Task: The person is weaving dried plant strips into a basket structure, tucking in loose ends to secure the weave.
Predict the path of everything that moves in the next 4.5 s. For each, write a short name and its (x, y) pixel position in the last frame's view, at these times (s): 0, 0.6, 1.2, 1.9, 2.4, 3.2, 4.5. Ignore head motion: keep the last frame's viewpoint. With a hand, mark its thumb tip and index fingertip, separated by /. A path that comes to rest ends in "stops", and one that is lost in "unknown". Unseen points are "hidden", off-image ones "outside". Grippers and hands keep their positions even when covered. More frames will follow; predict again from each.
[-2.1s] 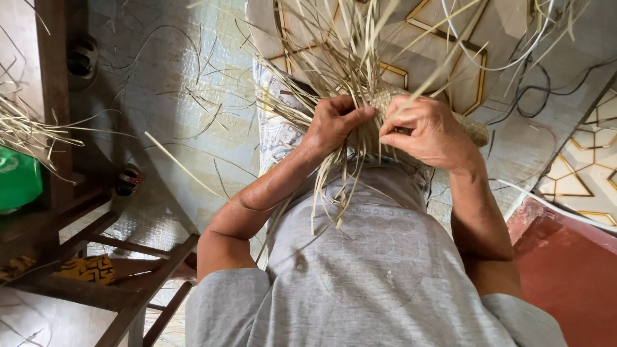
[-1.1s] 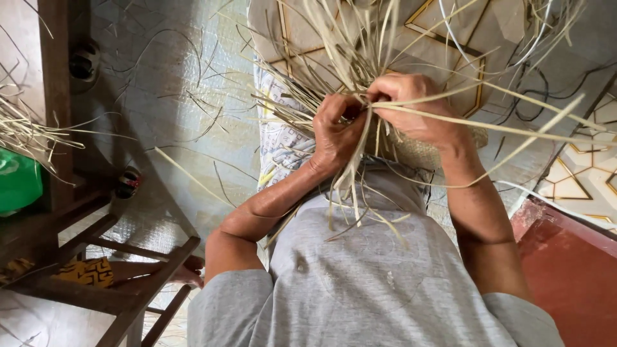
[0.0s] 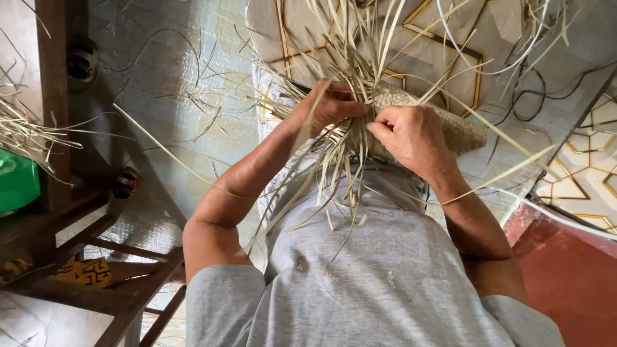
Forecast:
partly woven straw basket with loose strips: (397, 114) (395, 117) (393, 121) (392, 128) (392, 125) (392, 124) (390, 120)
left hand: (375, 112)/(358, 113) (355, 119)/(352, 111) (355, 118)/(353, 110) (355, 115)/(357, 109) (353, 109)/(358, 110) (355, 110)/(354, 114) (365, 105)/(363, 107)
right hand: (374, 127)/(379, 129) (379, 124)/(385, 113) (363, 114)/(362, 109) (353, 106)/(354, 105) (361, 123)/(361, 123) (360, 107)/(362, 104) (364, 117)/(363, 116)

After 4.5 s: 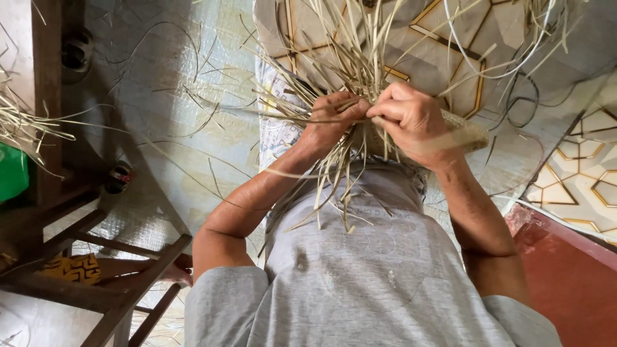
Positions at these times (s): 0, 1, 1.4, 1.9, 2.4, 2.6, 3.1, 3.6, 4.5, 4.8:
left hand: (373, 105)/(371, 108) (372, 109)/(373, 106) (376, 115)/(366, 119) (367, 110)/(371, 109) (370, 113)/(368, 115) (371, 113)/(366, 118) (381, 120)/(368, 122) (383, 120)/(372, 113) (378, 116)/(367, 117) (373, 110)/(362, 118)
right hand: (372, 118)/(371, 117) (372, 105)/(371, 101) (372, 93)/(373, 97) (380, 94)/(371, 95) (371, 104)/(374, 98) (374, 102)/(379, 97) (433, 120)/(418, 128) (382, 110)/(398, 113) (392, 114)/(396, 104) (382, 112)/(382, 91)

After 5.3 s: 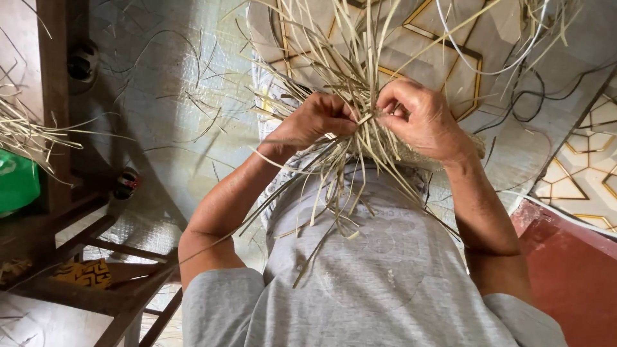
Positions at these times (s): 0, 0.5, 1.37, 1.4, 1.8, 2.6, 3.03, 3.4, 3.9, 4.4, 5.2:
left hand: (364, 128)/(356, 123) (364, 122)/(364, 120) (338, 105)/(326, 98) (344, 108)/(330, 106) (350, 128)/(351, 123) (354, 128)/(352, 123) (357, 123)/(356, 117) (357, 124)/(356, 118) (354, 116)/(357, 114) (360, 125)/(356, 128) (365, 120)/(359, 124)
right hand: (381, 119)/(379, 106) (372, 108)/(370, 105) (378, 121)/(380, 62) (379, 122)/(379, 63) (375, 133)/(373, 84) (372, 124)/(361, 109) (358, 115)/(366, 114) (357, 114)/(357, 114) (359, 121)/(355, 123) (349, 85)/(354, 92) (360, 102)/(362, 103)

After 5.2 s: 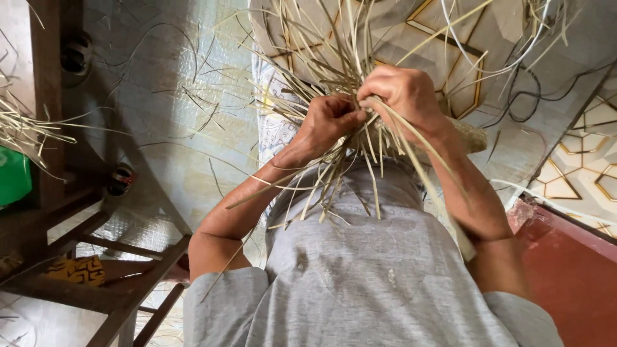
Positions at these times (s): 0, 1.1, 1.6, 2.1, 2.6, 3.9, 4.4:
partly woven straw basket with loose strips: (397, 121) (397, 126) (396, 125) (403, 125) (404, 123) (419, 93) (421, 93)
left hand: (366, 119)/(360, 123) (369, 123)/(369, 124) (365, 116)/(365, 122) (376, 112)/(358, 126) (364, 111)/(356, 117) (379, 104)/(376, 93) (385, 94)/(376, 85)
right hand: (361, 100)/(363, 102) (366, 81)/(365, 86) (363, 103)/(365, 103) (383, 130)/(377, 128) (356, 138)/(335, 131) (401, 160)/(388, 144) (385, 91)/(377, 83)

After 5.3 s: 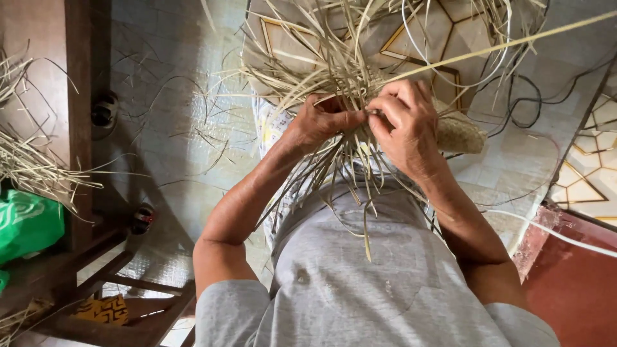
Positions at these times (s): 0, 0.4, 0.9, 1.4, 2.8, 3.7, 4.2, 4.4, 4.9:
left hand: (366, 116)/(355, 118) (351, 127)/(345, 127) (357, 131)/(353, 133) (358, 132)/(353, 131) (354, 128)/(351, 132) (351, 117)/(355, 116) (356, 126)/(356, 127) (353, 122)/(355, 127) (358, 120)/(357, 121)
right hand: (369, 111)/(372, 107) (367, 108)/(372, 104) (367, 129)/(371, 110) (379, 122)/(374, 108) (354, 114)/(352, 105) (352, 124)/(351, 130) (343, 97)/(345, 97) (357, 106)/(360, 107) (358, 105)/(355, 114)

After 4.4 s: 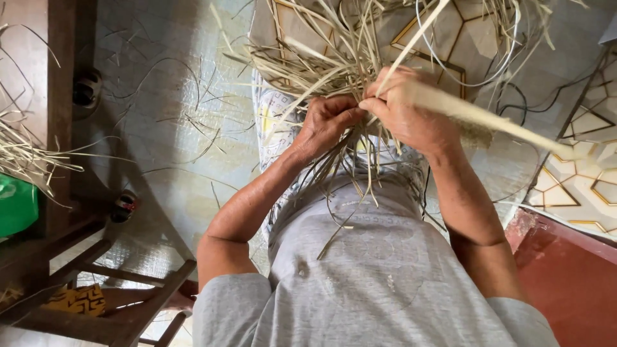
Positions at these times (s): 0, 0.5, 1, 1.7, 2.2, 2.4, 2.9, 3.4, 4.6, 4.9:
left hand: (362, 115)/(364, 120) (366, 113)/(366, 115) (365, 113)/(365, 111) (366, 108)/(362, 111) (365, 111)/(359, 120) (368, 114)/(364, 114) (367, 112)/(362, 117) (363, 114)/(362, 118) (373, 109)/(367, 104) (376, 113)/(368, 101)
right hand: (367, 99)/(369, 99) (369, 97)/(365, 106) (369, 91)/(371, 95) (370, 100)/(368, 101) (372, 93)/(372, 93) (377, 94)/(371, 96) (367, 95)/(365, 95) (383, 144)/(386, 143) (377, 110)/(371, 102) (374, 114)/(379, 111)

